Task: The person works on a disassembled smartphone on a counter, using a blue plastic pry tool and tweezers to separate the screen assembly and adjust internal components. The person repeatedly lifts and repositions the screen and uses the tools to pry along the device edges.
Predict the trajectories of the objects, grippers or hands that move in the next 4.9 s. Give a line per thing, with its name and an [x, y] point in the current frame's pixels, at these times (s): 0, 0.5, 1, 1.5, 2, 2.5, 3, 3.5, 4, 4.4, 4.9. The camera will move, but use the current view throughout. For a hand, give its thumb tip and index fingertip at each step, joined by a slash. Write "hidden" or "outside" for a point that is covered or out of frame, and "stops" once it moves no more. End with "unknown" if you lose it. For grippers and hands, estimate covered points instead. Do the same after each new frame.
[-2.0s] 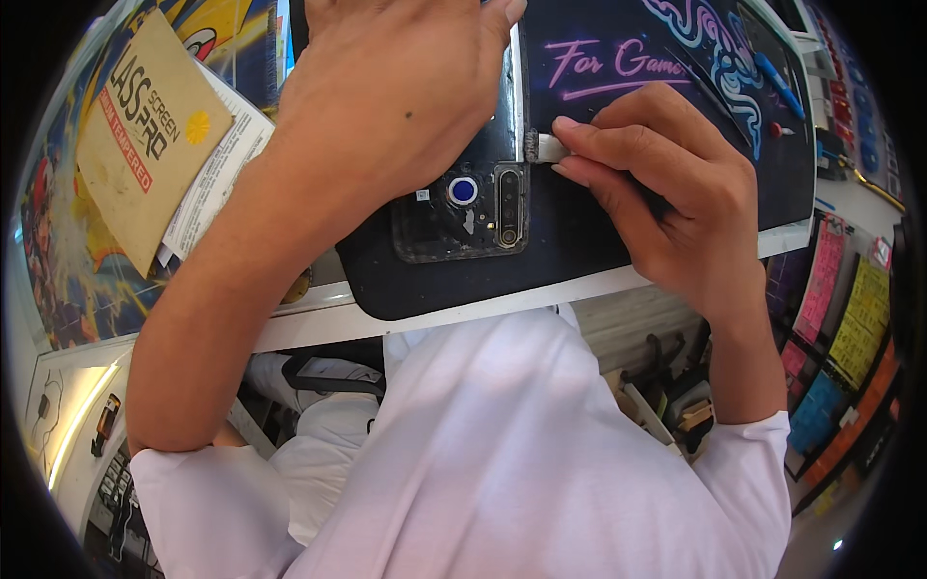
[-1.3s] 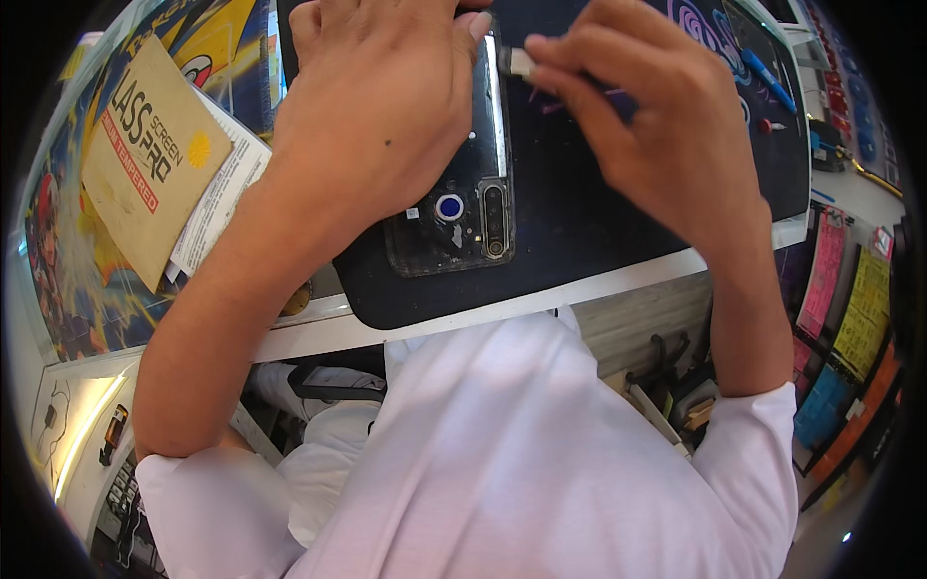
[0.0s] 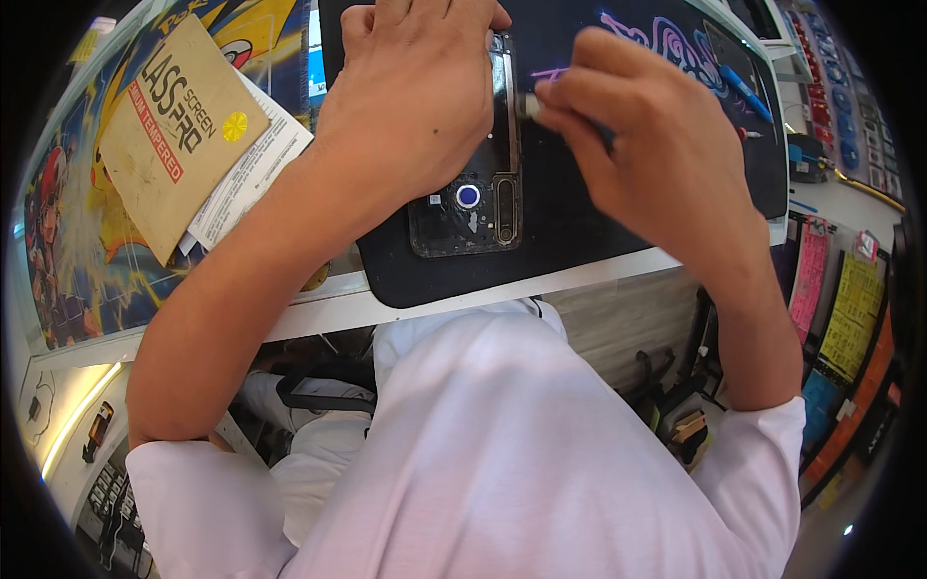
black smartphone without back cover: [475, 162] [479, 160] [477, 162] [481, 152] [481, 150] [475, 111] [428, 102] [395, 104] [268, 451] [263, 469] [267, 310]
blue double-ended brush tool: [536, 107] [541, 124] [536, 69] [535, 69] [621, 245] [761, 248] [755, 172] [770, 181] stops
left hand: [473, 44]/[487, 25] [479, 47]/[490, 21] [478, 41]/[485, 15] [473, 40]/outside [473, 37]/outside [530, 149]/outside [474, 137]/[340, 39] [422, 77]/[372, 75] [253, 486]/[229, 436] [251, 498]/[230, 447] [221, 335]/[238, 254]
right hand: [546, 107]/[560, 96] [558, 106]/[570, 100] [554, 80]/[562, 70] [543, 72]/[551, 62] [603, 239]/[594, 213] [777, 211]/[748, 177] [745, 167]/[749, 146] [757, 172]/[769, 147] [488, 393]/[388, 271] [422, 168]/[454, 42] [459, 283]/[479, 141]

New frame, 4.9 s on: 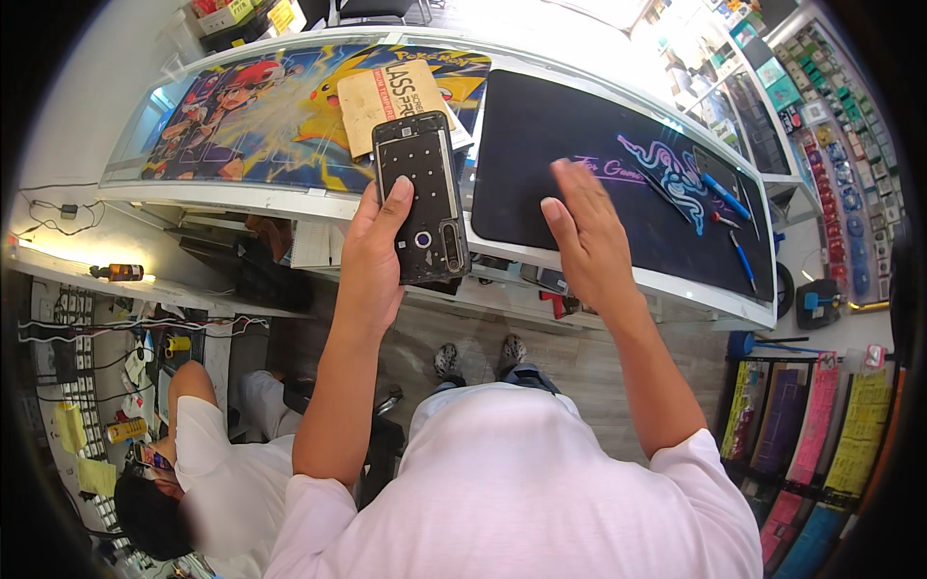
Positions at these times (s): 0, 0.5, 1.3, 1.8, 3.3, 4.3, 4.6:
black smartphone without back cover: [420, 195] [513, 125] [581, 147] [590, 165] [594, 170] [571, 132] [591, 132]
blue double-ended brush tool: [743, 261] [743, 261] [765, 273] [682, 189] [685, 214] [664, 228] [653, 193]
left hand: [400, 180]/[418, 168] [506, 105]/[508, 98] [582, 130]/[580, 134] [594, 138]/[590, 146] [599, 138]/[599, 148] [556, 102]/[562, 102] [593, 131]/[597, 107]
right hand: [525, 214]/[545, 173] [612, 310]/[592, 223] [754, 272]/[753, 276] [653, 190]/[647, 179] [659, 203]/[658, 199] [629, 242]/[634, 240] [635, 192]/[613, 172]

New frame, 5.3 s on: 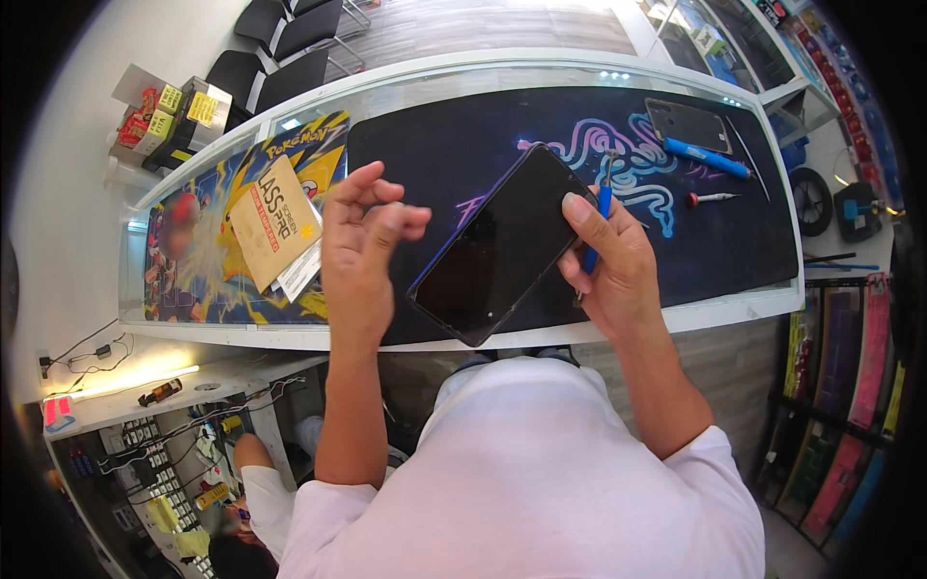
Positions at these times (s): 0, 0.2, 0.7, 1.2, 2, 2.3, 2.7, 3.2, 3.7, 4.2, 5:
black smartphone without back cover: [503, 243] [516, 234] [526, 214] [457, 204] [453, 221] [467, 229] [475, 257] [464, 259] [461, 235] [454, 256] [456, 264]
blue double-ended brush tool: [597, 229] [608, 224] [624, 206] [625, 208] [620, 200] [602, 205] [606, 201] [703, 212] [723, 243] [715, 244] [715, 244]
thick blue electric screwdriver: [708, 158] [708, 158] [708, 158] [708, 158] [708, 158] [708, 158] [708, 158] [708, 158] [708, 158] [697, 153] [804, 204]
left hand: [390, 205]/[383, 178] [294, 193]/[311, 241] [325, 185]/[382, 202] [424, 181]/[468, 222] [382, 243]/[499, 198] [426, 245]/[511, 217] [463, 259]/[493, 250] [448, 243]/[461, 232] [449, 215]/[451, 204] [454, 229]/[446, 227] [455, 231]/[447, 233]
right hand: [573, 194]/[563, 204] [581, 196]/[574, 199] [593, 176]/[590, 173] [630, 145]/[581, 142] [600, 175]/[564, 189] [588, 183]/[549, 176] [585, 196]/[553, 188] [689, 211]/[689, 179] [711, 236]/[711, 200] [702, 161]/[699, 140] [823, 200]/[804, 181]

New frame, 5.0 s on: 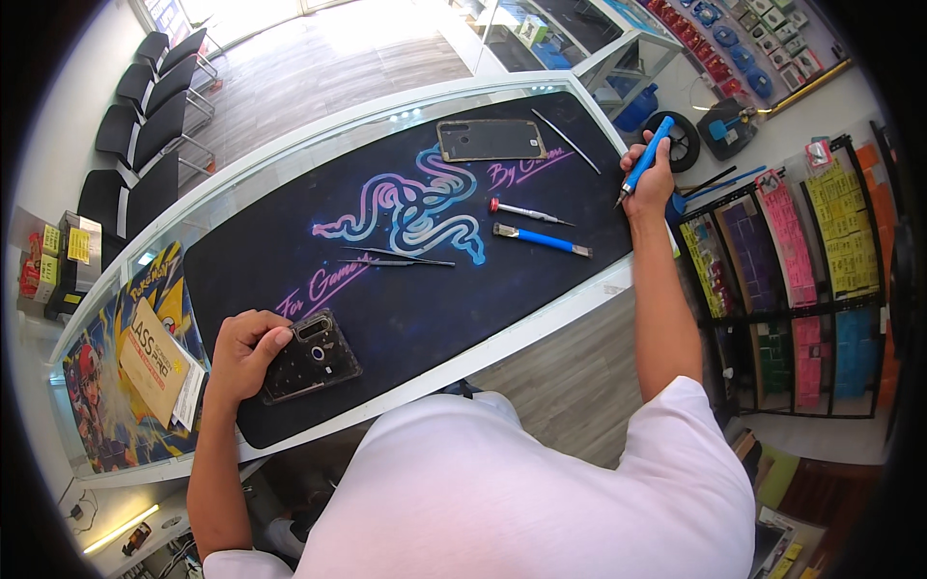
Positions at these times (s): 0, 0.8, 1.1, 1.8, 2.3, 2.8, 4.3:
black smartphone without back cover: [301, 359] [353, 328] [346, 334] [346, 334] [349, 333] [346, 331] hidden
thick blue electric screwdriver: [647, 155] [613, 155] [597, 156] [555, 181] [292, 264] [278, 265] [259, 272]
left hand: [289, 331]/[287, 331] [345, 320]/[335, 292] [260, 315]/[261, 294] [276, 344]/[261, 325] [334, 391]/[283, 324] [335, 388]/[285, 326] unknown
right hand: [668, 141]/[642, 132] [635, 140]/[595, 127] [618, 162]/[569, 138] [560, 186]/[525, 159] [278, 302]/[285, 280] [270, 305]/[279, 282] [259, 319]/[265, 295]

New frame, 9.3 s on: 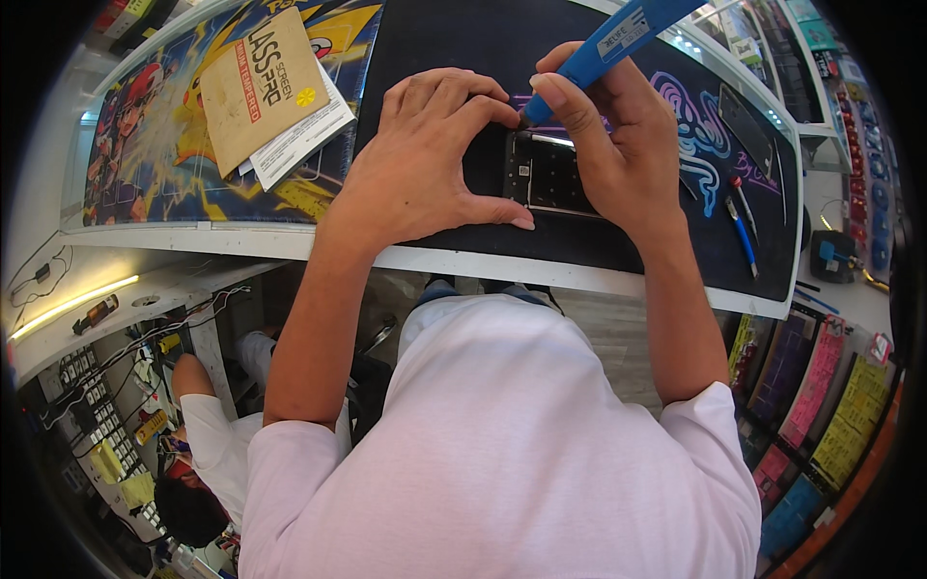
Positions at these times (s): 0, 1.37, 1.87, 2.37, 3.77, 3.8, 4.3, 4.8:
thick blue electric screwdriver: [610, 46] hidden [604, 48] [629, 44] [811, 243] [810, 239] [645, 79] [613, 72]

